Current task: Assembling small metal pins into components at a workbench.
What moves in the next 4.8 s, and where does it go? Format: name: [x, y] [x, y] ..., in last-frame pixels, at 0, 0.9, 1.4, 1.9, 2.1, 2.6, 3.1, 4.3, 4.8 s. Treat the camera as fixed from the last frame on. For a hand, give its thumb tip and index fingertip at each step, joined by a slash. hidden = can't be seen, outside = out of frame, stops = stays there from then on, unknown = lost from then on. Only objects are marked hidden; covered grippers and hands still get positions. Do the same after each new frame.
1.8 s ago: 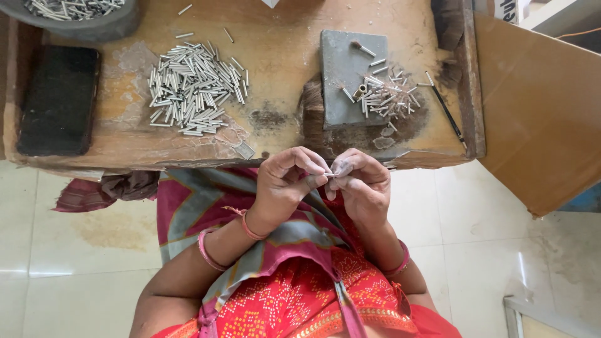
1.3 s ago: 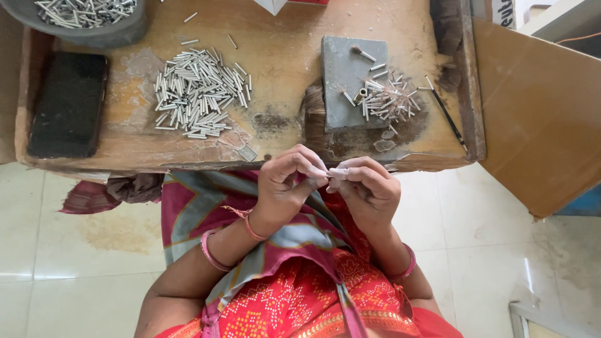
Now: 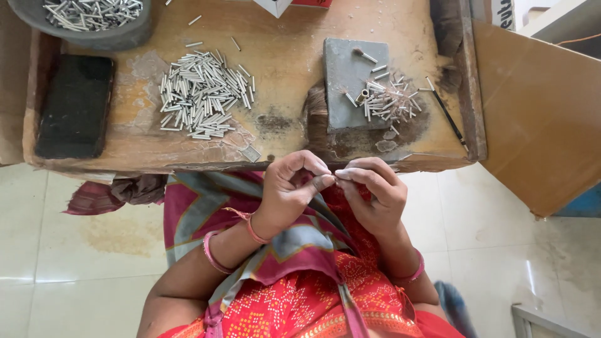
small silver metal tube: [335, 177] [313, 157] [328, 167] [346, 126] [353, 110] hidden hidden hidden hidden
left hand: [331, 180]/[325, 177] [305, 157]/[299, 160] [323, 167]/[315, 171] [330, 144]/[324, 148] [343, 132]/[319, 93] [309, 61]/[324, 57] [307, 105]/[307, 97] [330, 159]/[325, 156] [261, 122]/[267, 113]
right hand: [341, 178]/[343, 170] [321, 158]/[320, 151] [332, 169]/[336, 163] [338, 141]/[340, 139] [359, 116]/[363, 113] [344, 110]/[341, 103] [321, 113]/[319, 106] [334, 164]/[341, 148] [337, 157]/[341, 153]

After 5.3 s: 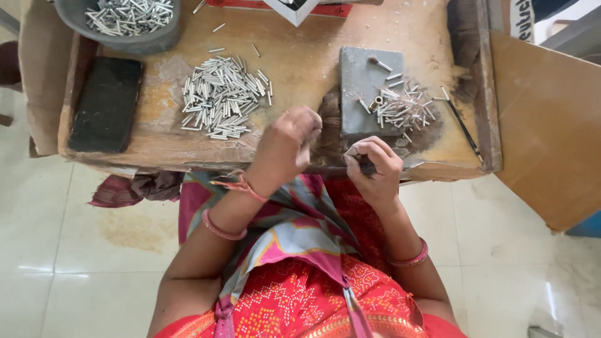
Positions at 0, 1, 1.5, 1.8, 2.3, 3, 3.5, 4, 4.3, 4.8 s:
small silver metal tube: hidden hidden [356, 176] [354, 174] [351, 175] [358, 182] [357, 137] hidden hidden hidden
left hand: [308, 137]/[313, 130] [347, 186]/[355, 173] [351, 181]/[345, 176] [349, 179]/[343, 174] [344, 178]/[337, 173] [351, 182]/[342, 187] [355, 156]/[347, 135] [343, 126]/[336, 77] [327, 59]/[343, 59] [313, 113]/[318, 102]
right hand: [350, 157]/[354, 154] [362, 187]/[361, 177] [372, 180]/[369, 174] [365, 180]/[367, 175] [356, 181]/[360, 166] [357, 180]/[363, 176] [368, 136]/[369, 135] [392, 116]/[398, 107] [340, 114]/[337, 108] [330, 116]/[329, 110]

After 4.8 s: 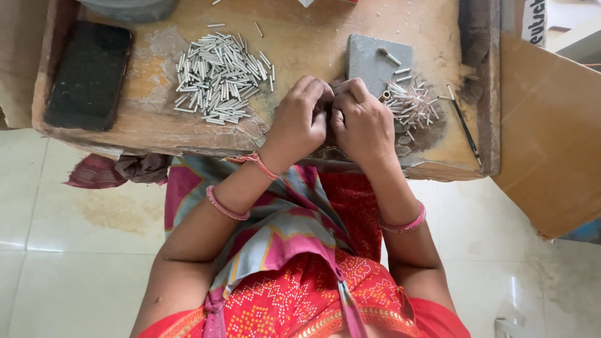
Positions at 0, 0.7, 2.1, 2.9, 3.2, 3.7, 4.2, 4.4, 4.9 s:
left hand: [319, 108]/[326, 97] [346, 159]/[356, 143] [302, 127]/[315, 117] [349, 178]/[362, 164] [352, 179]/[364, 176] [359, 180]/[352, 175] [357, 179]/[351, 174] [360, 182]/[353, 177] [354, 177]/[348, 173]
right hand: [336, 111]/[336, 105] [362, 153]/[357, 152] [358, 149]/[361, 146] [369, 174]/[363, 161] [372, 181]/[373, 172] [377, 177]/[376, 172] [378, 181]/[378, 176] [378, 181]/[377, 175] [369, 179]/[374, 176]

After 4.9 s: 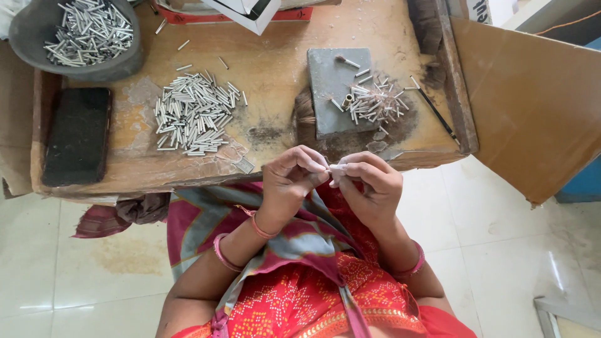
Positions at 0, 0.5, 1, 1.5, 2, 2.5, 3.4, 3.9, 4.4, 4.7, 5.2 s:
small silver metal tube: [331, 169] [331, 175] [330, 177] [335, 182] [322, 181] [322, 188] hidden hidden hidden hidden hidden
small brass cup: hidden hidden hidden hidden hidden hidden hidden hidden [309, 148] [296, 146] [272, 141]
left hand: [325, 174]/[318, 172] [325, 178]/[319, 173] [326, 180]/[319, 178] [327, 180]/[318, 185] [319, 182]/[309, 181] [322, 189]/[307, 187] [292, 145]/[285, 104] [287, 135]/[289, 122] [295, 155]/[297, 131] [297, 159]/[299, 156] [268, 142]/[265, 142]
right hand: [339, 173]/[341, 170] [338, 176]/[338, 167] [334, 180]/[337, 173] [334, 181]/[338, 175] [327, 181]/[330, 179] [330, 193]/[333, 187] [312, 136]/[308, 129] [300, 133]/[299, 126] [320, 148]/[318, 145] [316, 167]/[316, 151] [310, 144]/[311, 138]

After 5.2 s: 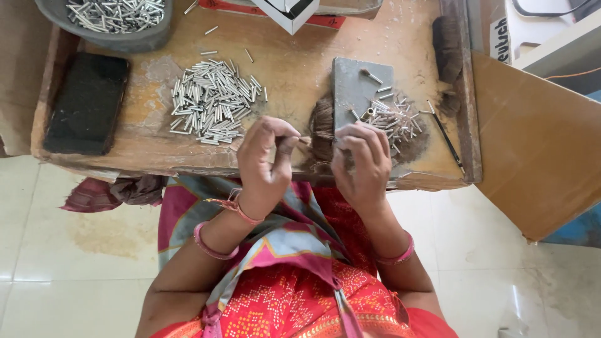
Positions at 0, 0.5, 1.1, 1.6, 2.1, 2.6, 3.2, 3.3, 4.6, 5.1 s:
small silver metal tube: hidden hidden hidden hidden hidden [342, 169] [343, 172] [345, 172] [351, 187] [350, 190]
left hand: [298, 140]/[298, 139] [312, 158]/[313, 160] [248, 117]/[252, 111] [333, 159]/[340, 151] [331, 172]/[339, 163] [337, 172]/[331, 168] [338, 176]/[332, 172] [340, 178]/[334, 175] [346, 185]/[337, 184] [348, 190]/[337, 186]
right hand: [337, 148]/[340, 142] [320, 165]/[321, 158] [327, 154]/[330, 150] [354, 155]/[348, 153] [344, 177]/[339, 164] [357, 172]/[356, 168] [352, 178]/[354, 175] [351, 178]/[354, 173] [354, 187]/[361, 183] [354, 192]/[361, 189]

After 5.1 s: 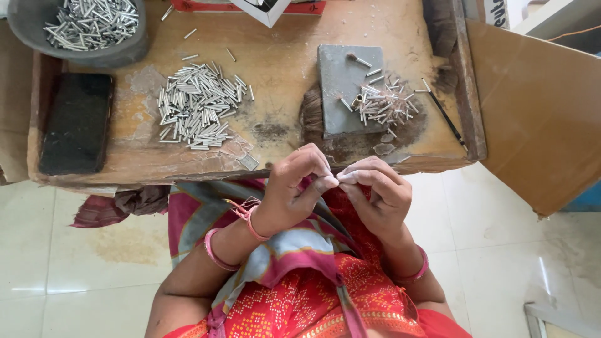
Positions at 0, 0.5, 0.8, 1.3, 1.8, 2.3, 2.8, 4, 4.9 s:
small silver metal tube: [338, 180] [341, 180] [339, 188] [350, 126] hidden hidden hidden hidden hidden
left hand: [335, 180]/[323, 177] [337, 179]/[326, 183] [336, 187]/[324, 187] [342, 159]/[324, 110] [299, 74]/[312, 66] [298, 118]/[301, 107] [303, 129]/[304, 119] [272, 151]/[275, 141] [329, 160]/[334, 151]
right hand: [344, 181]/[348, 178] [346, 182]/[351, 178] [347, 194]/[349, 188] [361, 130]/[364, 127] [330, 116]/[329, 111] [314, 124]/[313, 118] [324, 122]/[323, 117] [322, 162]/[322, 156] [348, 158]/[345, 153]

